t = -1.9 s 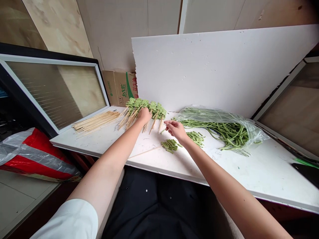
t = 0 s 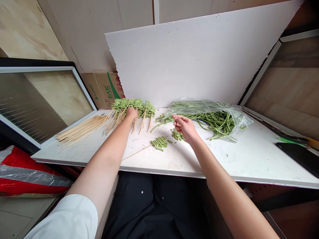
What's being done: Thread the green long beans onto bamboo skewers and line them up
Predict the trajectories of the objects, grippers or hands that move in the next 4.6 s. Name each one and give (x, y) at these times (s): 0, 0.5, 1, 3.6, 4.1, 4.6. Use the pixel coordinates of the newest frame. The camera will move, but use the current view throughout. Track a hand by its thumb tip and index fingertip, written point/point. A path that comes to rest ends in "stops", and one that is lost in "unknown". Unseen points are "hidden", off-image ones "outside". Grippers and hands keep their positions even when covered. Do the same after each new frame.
left hand: (138, 114)/(135, 113) (138, 112)/(135, 113) (140, 114)/(135, 113) (149, 111)/(146, 113) (145, 112)/(144, 112) unknown

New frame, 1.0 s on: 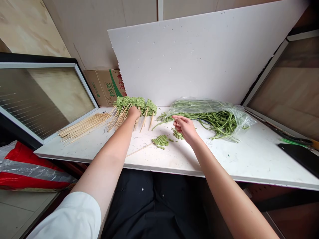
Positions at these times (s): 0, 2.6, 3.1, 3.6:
left hand: (141, 113)/(137, 112) (150, 109)/(147, 111) (146, 110)/(146, 111) unknown

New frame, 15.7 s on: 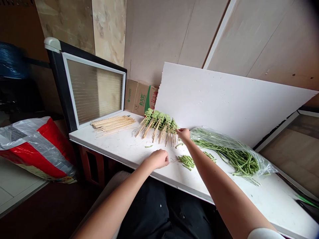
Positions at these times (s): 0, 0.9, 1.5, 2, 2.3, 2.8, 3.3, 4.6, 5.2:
bamboo skewer with green bean pieces: (182, 159) (183, 160) (182, 159) (184, 154) (187, 149) (191, 150) (189, 149) (189, 150) (185, 144)
short green bean piece: hidden hidden hidden (196, 163) (207, 154) (210, 154) (209, 152) (208, 154) (198, 144)
left hand: (167, 163)/(167, 165) (166, 163)/(167, 165) (164, 156)/(164, 159) (163, 155)/(165, 155) (163, 151)/(166, 151) (166, 150)/(168, 151) (164, 150)/(168, 151) (165, 148)/(167, 150) (164, 146)/(164, 146)
right hand: (176, 130)/(178, 134) (189, 132)/(186, 135) (202, 161)/(200, 165) (197, 162)/(196, 164) (209, 153)/(204, 154) (216, 153)/(210, 154) (216, 152)/(208, 151) (212, 153)/(206, 153) (200, 156)/(195, 156)

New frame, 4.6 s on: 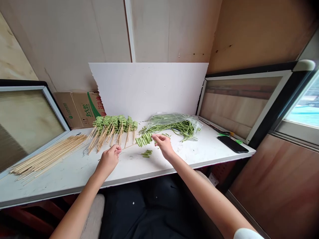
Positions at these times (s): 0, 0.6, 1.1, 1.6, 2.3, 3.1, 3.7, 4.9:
bamboo skewer with green bean pieces: (141, 141) (136, 137) (138, 140) (140, 139) (141, 140) (141, 140) (141, 140) (146, 134)
short green bean piece: (152, 137) (147, 131) (148, 136) (149, 136) (150, 137) (151, 137) (151, 137) (155, 131)
short green bean piece: hidden hidden (150, 151) (151, 146) (154, 137) (153, 138) (153, 138) (156, 130)
right hand: (152, 135)/(152, 137) (149, 141)/(148, 143) (150, 150)/(149, 151) unknown

